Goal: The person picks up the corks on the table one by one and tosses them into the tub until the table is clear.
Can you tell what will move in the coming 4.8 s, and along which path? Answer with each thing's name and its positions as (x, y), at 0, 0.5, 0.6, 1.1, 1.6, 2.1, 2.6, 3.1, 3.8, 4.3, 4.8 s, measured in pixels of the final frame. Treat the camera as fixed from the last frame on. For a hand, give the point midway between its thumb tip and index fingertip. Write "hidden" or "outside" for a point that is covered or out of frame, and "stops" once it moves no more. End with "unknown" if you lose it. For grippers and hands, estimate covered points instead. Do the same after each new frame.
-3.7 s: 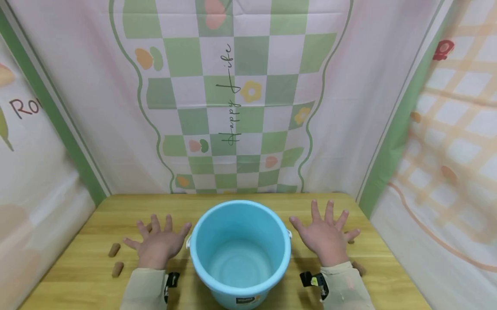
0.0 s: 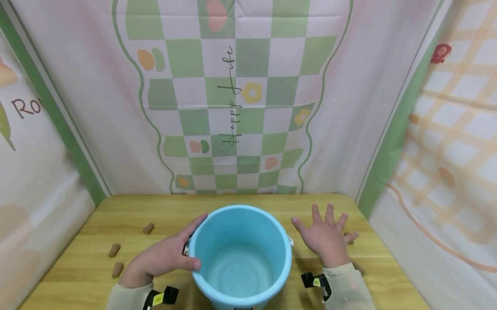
right hand: (314, 212) (314, 212) (314, 212) (318, 204) (332, 198) (340, 200) (344, 205) (347, 207) (366, 215) (367, 227) (363, 231)

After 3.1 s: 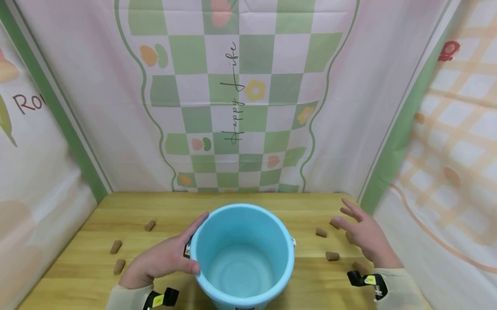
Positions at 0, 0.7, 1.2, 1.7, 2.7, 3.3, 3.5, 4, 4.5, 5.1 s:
right hand: (350, 207) (370, 215) (370, 227) (366, 231) (361, 234) (360, 234) (360, 233) (360, 233) (359, 235) (359, 237)

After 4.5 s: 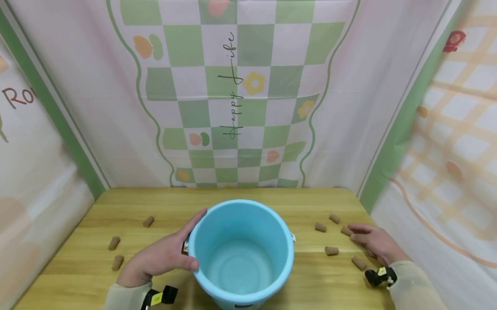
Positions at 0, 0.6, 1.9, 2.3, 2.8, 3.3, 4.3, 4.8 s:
small brown cork: (346, 232) (347, 234) (348, 232) (349, 232) (349, 231) (351, 231) (357, 227) (362, 221)
right hand: (359, 231) (358, 233) (360, 229) (361, 229) (361, 229) (362, 228) (368, 226) (372, 219)

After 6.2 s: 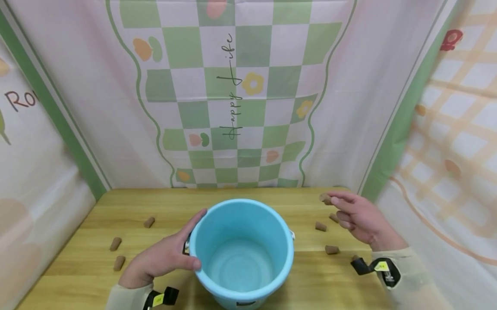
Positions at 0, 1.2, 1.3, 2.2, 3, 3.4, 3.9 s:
small brown cork: (325, 199) (293, 214) (290, 217) (278, 221) (275, 221) (275, 222) hidden
right hand: (339, 197) (306, 213) (303, 215) (291, 217) stops

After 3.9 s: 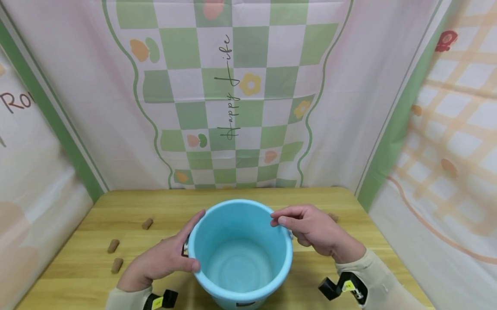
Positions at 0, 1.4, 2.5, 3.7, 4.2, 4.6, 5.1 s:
right hand: (286, 218) (322, 211) (354, 221) (365, 245) (363, 251) (362, 254) (364, 249)

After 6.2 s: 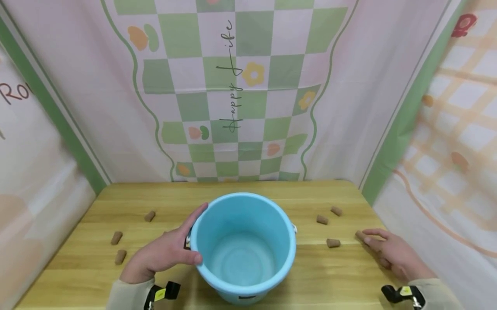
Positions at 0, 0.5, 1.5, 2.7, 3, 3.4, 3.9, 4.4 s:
small brown cork: (362, 237) (363, 235) (363, 235) (363, 235) (363, 234) (363, 228) (354, 208) (329, 202)
right hand: (371, 234) (375, 232) (375, 232) (374, 232) (375, 232) (375, 226) (366, 206) (343, 200)

